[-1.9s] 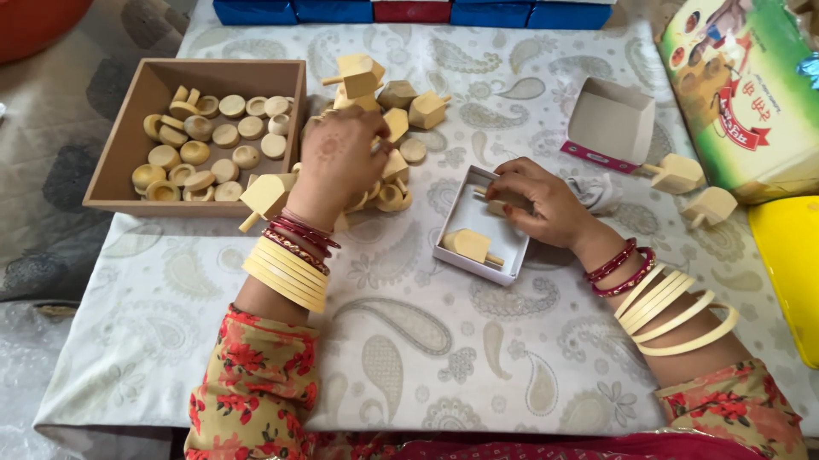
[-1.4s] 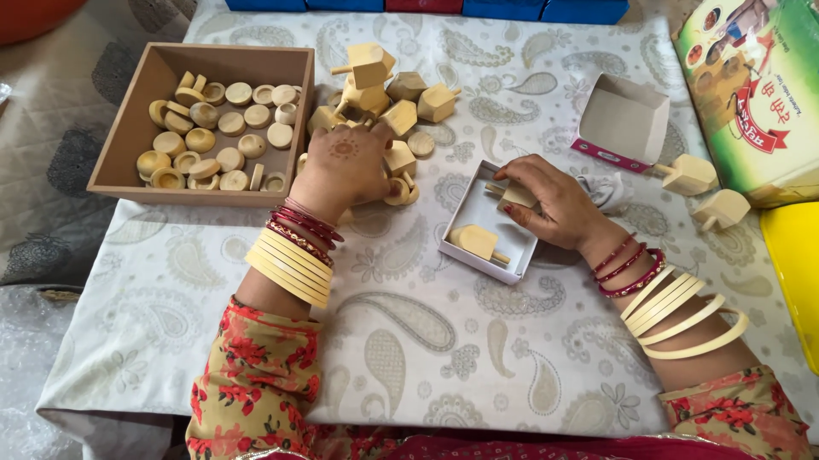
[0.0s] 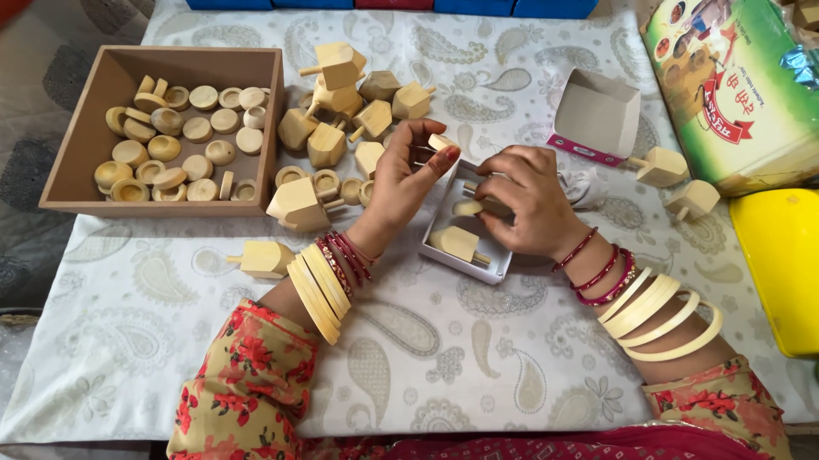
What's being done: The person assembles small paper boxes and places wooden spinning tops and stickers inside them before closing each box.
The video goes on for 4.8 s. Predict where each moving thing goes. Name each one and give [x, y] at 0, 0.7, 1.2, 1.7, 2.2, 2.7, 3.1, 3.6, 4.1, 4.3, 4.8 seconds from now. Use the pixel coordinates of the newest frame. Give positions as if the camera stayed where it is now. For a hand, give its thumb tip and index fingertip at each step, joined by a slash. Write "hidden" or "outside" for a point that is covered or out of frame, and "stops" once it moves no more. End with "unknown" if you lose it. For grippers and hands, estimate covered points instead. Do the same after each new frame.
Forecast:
round wooden disc: [468, 207] [460, 224] [452, 218] [464, 197] stops
round wooden disc: [440, 143] [449, 161] [438, 153] [441, 155] [443, 157] [476, 196] [487, 216] [498, 236] [500, 225] [500, 236] [497, 252]
left hand: [451, 152]/[442, 130] [464, 170]/[452, 152] [453, 161]/[443, 144] [455, 163]/[446, 146] [457, 164]/[447, 147] [480, 210]/[481, 161] [478, 216]/[475, 196] [465, 228]/[470, 217] [467, 219]/[473, 213] [474, 226]/[474, 221] [476, 227]/[481, 220]
right hand: [483, 215]/[483, 198] [502, 234]/[486, 228] [489, 241]/[458, 232] [497, 232]/[467, 218] [493, 212]/[490, 192] [481, 224]/[480, 189] [501, 248]/[501, 211] [518, 243]/[514, 243] [499, 235]/[516, 234] [506, 243]/[515, 229] [514, 238]/[505, 241]

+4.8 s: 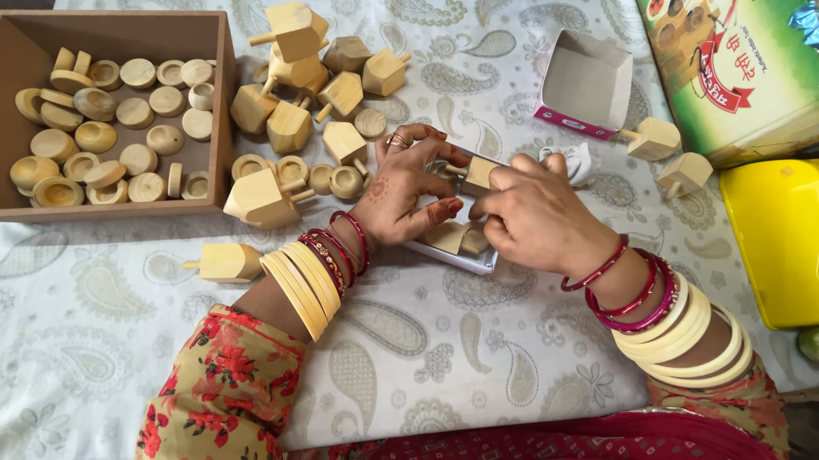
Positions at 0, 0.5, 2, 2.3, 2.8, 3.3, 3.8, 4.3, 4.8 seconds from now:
domed wooden disc: hidden hidden [358, 172] [415, 170] [454, 199] [455, 211] [464, 209] [459, 210] [457, 206]
left hand: [451, 215]/[456, 206] [457, 211]/[454, 200] [350, 182]/[354, 155] [418, 190]/[415, 154] [462, 216]/[452, 183] [441, 165]/[427, 135] [467, 195]/[440, 122] [453, 186]/[451, 118] [425, 155]/[422, 137]
right hand: [493, 223]/[484, 226] [491, 235]/[491, 241] [479, 185]/[475, 180] [486, 166]/[481, 163] [486, 172]/[482, 168] [472, 220]/[453, 211] [476, 200]/[462, 149] [479, 219]/[481, 191] [470, 221]/[467, 208]

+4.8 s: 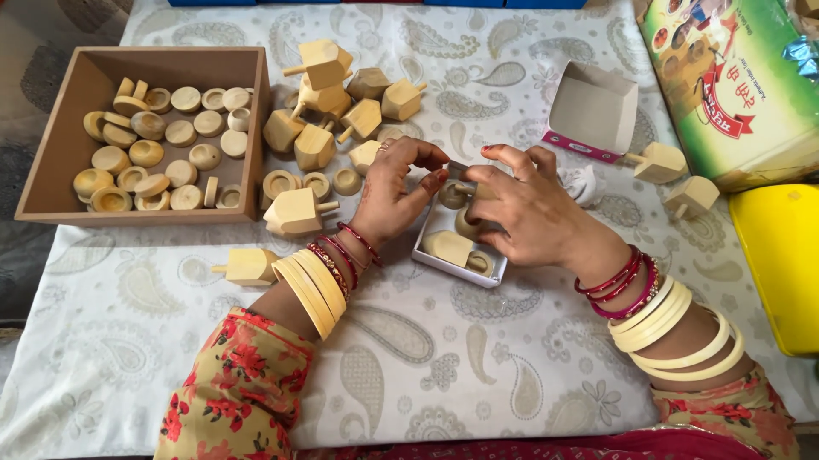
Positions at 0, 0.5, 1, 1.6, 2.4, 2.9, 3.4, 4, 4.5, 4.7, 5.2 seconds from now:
pink and white printed box lid: [591, 112] [591, 112] [594, 110] [558, 136] [475, 222] [469, 232] [471, 233] [474, 230] [482, 229] [487, 232] [481, 236]
small crumpled white cloth: [580, 184] [580, 184] [580, 184] [580, 184] [580, 184] [580, 184] [580, 184] [580, 184] [580, 184] [582, 191] [519, 254]
left hand: [441, 175]/[439, 159] [450, 187]/[454, 171] [417, 178]/[435, 155] [437, 159]/[442, 137] [443, 173]/[451, 148] [465, 194]/[466, 151] [461, 193]/[449, 156] [467, 193]/[452, 161] [472, 200]/[460, 162] [476, 201]/[464, 167] [476, 241]/[480, 162]
right hand: [481, 238]/[479, 226] [518, 174]/[510, 164] [568, 149]/[571, 142] [605, 115]/[621, 78] [494, 177]/[489, 160] [472, 189]/[463, 164] [471, 193]/[475, 158] [534, 384]/[540, 371] [479, 343]/[490, 335] [569, 203]/[564, 176] [499, 276]/[485, 247]

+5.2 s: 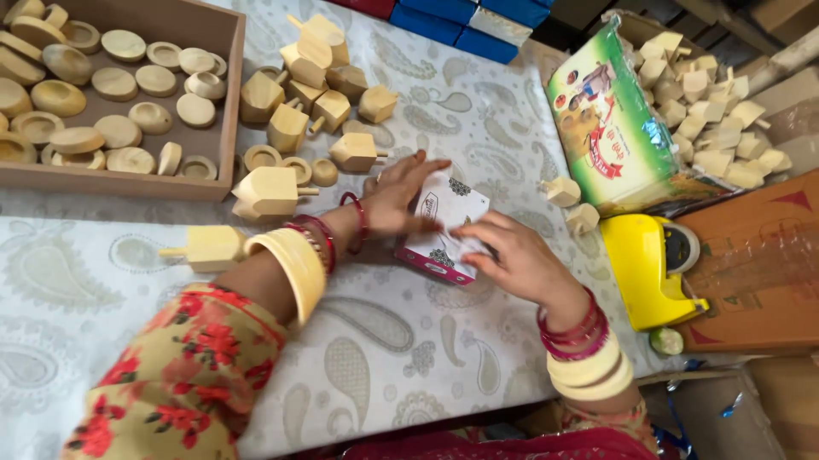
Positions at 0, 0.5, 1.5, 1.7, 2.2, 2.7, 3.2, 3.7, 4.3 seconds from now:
pink and white printed box lid: [443, 227] [447, 229] [450, 228] [452, 219] [449, 222] [445, 221] [451, 211] [453, 219] [456, 222]
small crumpled white cloth: [471, 245] [441, 224] [448, 189] [448, 259] [437, 221] [441, 193] [424, 257] [499, 189] [485, 190]
left hand: [436, 232]/[443, 162] [424, 270]/[431, 160] [430, 269]/[428, 158] [429, 269]/[430, 158] [423, 265]/[427, 162] [421, 266]/[437, 170] [405, 279]/[447, 192] [422, 272]/[447, 196] [434, 263]/[459, 223]
right hand: [467, 260]/[457, 234] [438, 235]/[432, 219] [453, 193]/[445, 178] [456, 263]/[445, 253] [438, 222]/[428, 217] [442, 197]/[438, 187] [440, 262]/[428, 256] [504, 185]/[501, 177] [486, 191]/[481, 186]

